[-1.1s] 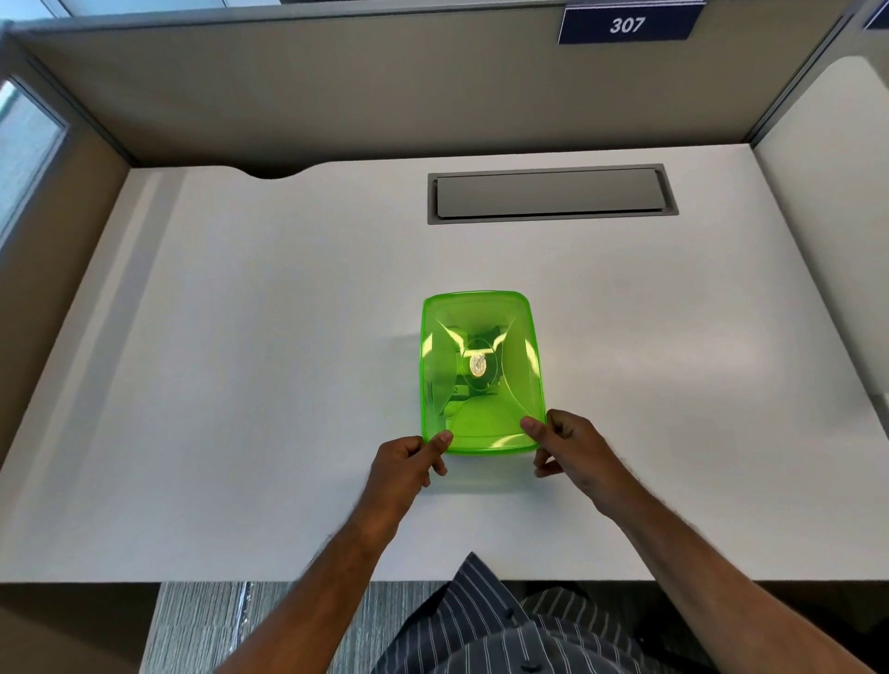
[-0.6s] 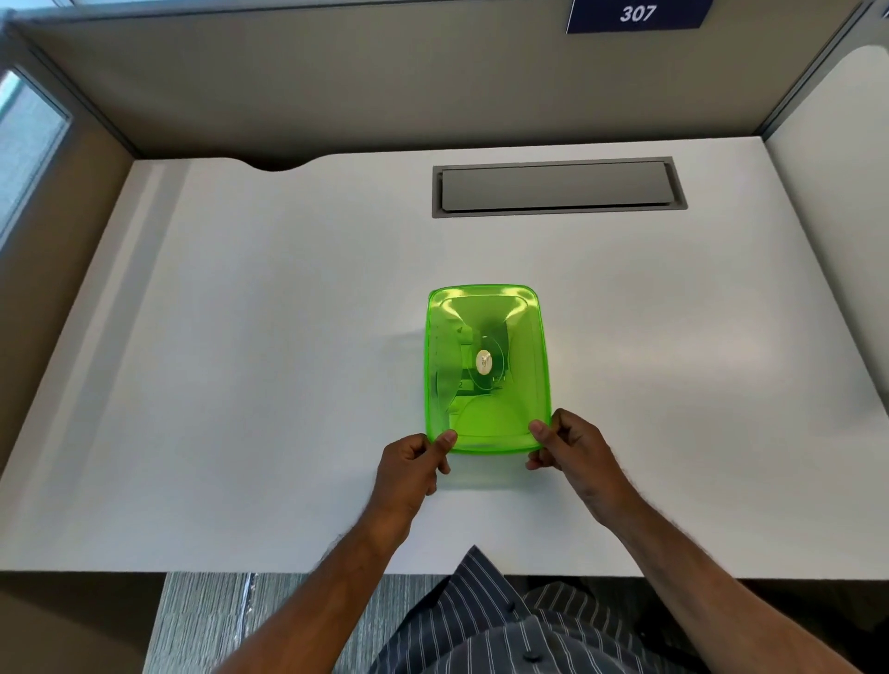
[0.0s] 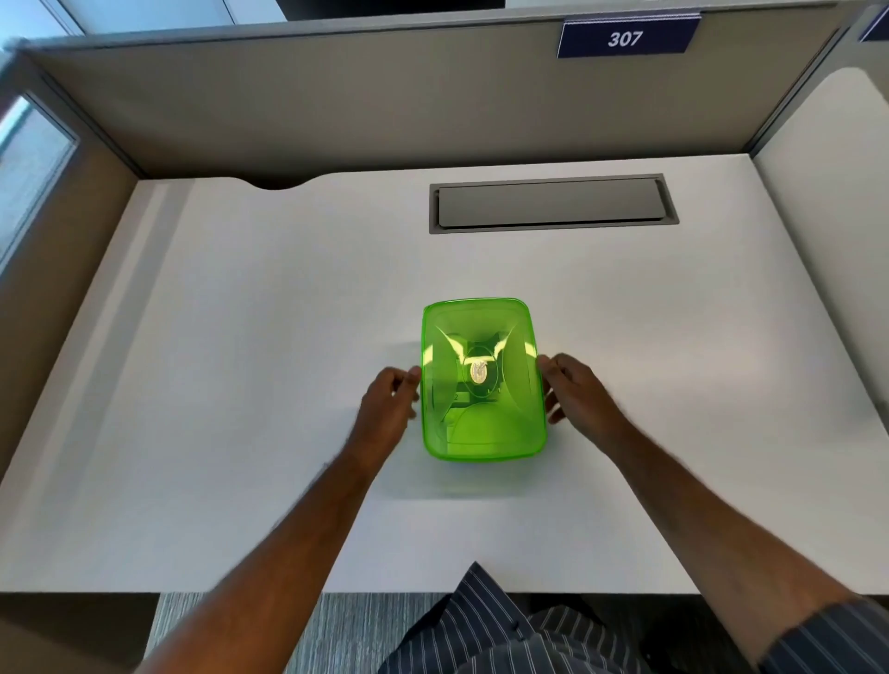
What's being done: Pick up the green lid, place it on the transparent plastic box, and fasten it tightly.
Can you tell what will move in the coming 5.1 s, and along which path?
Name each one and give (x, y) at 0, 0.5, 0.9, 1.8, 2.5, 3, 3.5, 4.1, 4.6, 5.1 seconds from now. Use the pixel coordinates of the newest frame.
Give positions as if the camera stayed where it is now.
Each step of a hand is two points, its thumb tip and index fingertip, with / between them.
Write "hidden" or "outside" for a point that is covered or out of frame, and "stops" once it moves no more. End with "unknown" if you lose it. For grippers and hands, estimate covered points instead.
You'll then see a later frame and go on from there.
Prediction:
green plastic lid: (482, 378) (482, 380) (482, 380) (478, 378) (467, 380) (477, 390) (478, 384) (481, 300) (484, 245) (484, 235)
transparent plastic box: (482, 389) (481, 392) (481, 392) (477, 390) (466, 393) (477, 403) (478, 398) (481, 322) (483, 271) (482, 261)
left hand: (416, 371)/(415, 393) (432, 310)/(434, 314) (432, 307)/(432, 306) (469, 301)/(459, 303) (402, 341)/(396, 349) (399, 378)/(394, 380) (400, 371)/(395, 376) (410, 288)/(404, 296) (416, 238)/(409, 248) (420, 234)/(413, 242)
right hand: (539, 361)/(547, 387) (519, 302)/(528, 314) (521, 305)/(530, 319) (525, 432)/(525, 463) (542, 388)/(554, 389) (545, 378)/(548, 361) (548, 368)/(549, 349) (551, 288)/(548, 284) (549, 234)/(543, 237) (547, 221)/(539, 225)

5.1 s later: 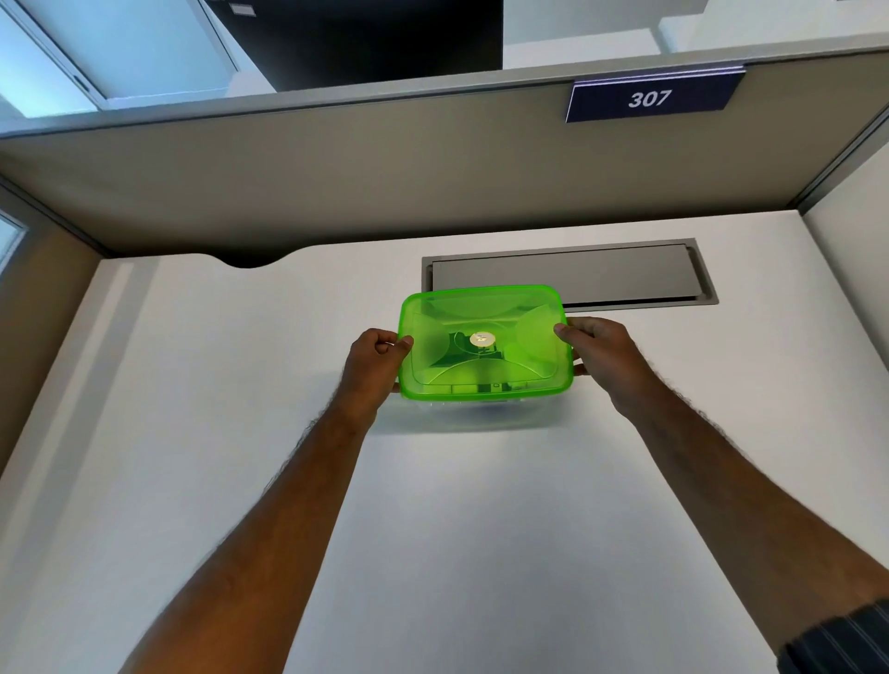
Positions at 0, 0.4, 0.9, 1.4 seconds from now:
left hand: (407, 339)/(400, 345) (404, 341)/(401, 344) (414, 447)/(401, 422) (434, 567)/(416, 509)
right hand: (560, 327)/(551, 328) (565, 332)/(569, 326) (561, 440)/(574, 431) (562, 557)/(574, 516)

